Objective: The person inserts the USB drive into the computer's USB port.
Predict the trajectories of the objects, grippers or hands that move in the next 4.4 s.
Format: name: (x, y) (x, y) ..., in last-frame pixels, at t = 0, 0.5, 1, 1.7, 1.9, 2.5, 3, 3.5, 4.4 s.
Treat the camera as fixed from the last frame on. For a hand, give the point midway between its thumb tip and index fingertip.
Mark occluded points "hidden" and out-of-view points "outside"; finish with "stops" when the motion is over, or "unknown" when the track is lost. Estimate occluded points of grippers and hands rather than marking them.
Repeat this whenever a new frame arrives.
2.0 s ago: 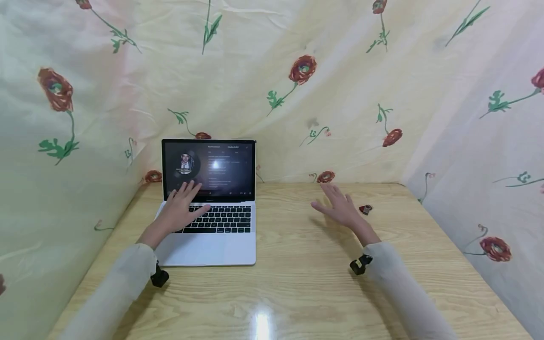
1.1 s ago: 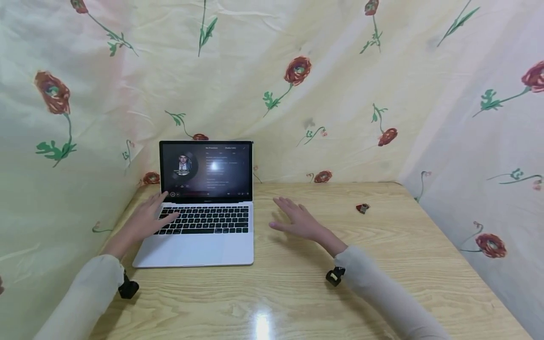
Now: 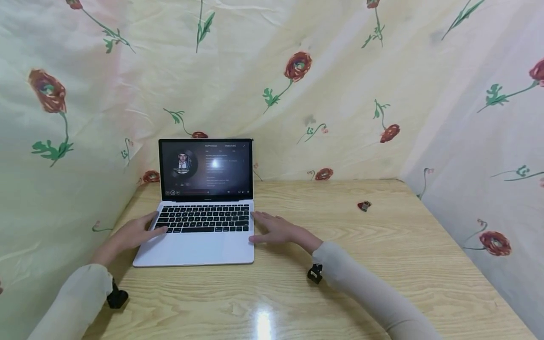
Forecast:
silver open laptop: (203, 204) (204, 204) (208, 204) (216, 204) (217, 204) (223, 204) (228, 204) (234, 203) (242, 203)
left hand: (171, 219) (172, 223) (176, 226) (184, 227) (186, 227) (192, 226) (197, 226) (203, 226) (210, 226)

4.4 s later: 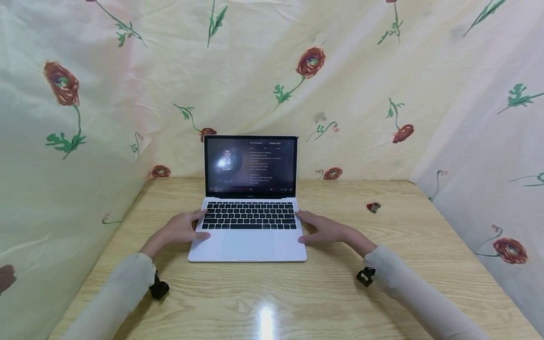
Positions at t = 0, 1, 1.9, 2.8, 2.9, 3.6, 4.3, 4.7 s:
silver open laptop: (250, 200) (264, 200) (276, 199) (281, 199) stops
left hand: (218, 222) (232, 222) (246, 221) stops
right hand: (306, 226) (320, 226) (333, 225) (337, 225) (337, 225) (340, 221) (374, 203) (382, 204)

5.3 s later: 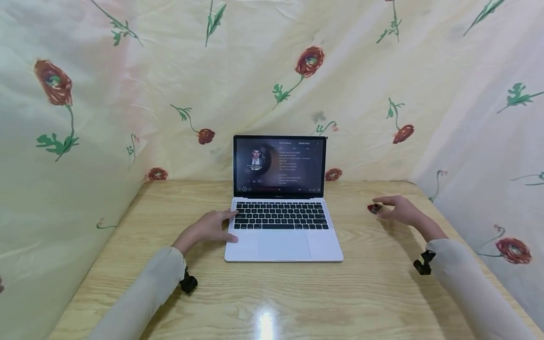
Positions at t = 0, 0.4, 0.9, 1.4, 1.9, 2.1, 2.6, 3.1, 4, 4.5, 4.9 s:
right hand: (383, 208) (382, 209) (379, 210) (380, 211) (379, 210) (379, 210) (378, 210) (377, 210) (378, 213) (373, 212) (372, 207)

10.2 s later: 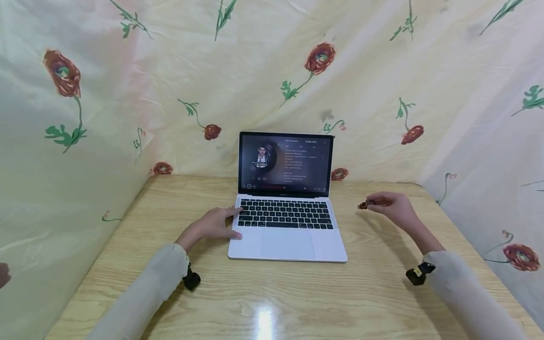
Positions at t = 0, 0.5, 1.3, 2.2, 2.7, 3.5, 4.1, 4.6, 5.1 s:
small red and black USB drive: (364, 205) (352, 202) (339, 201) (341, 208) stops
right hand: (377, 203) (364, 199) (352, 199) (354, 205) (354, 205) (350, 207) stops

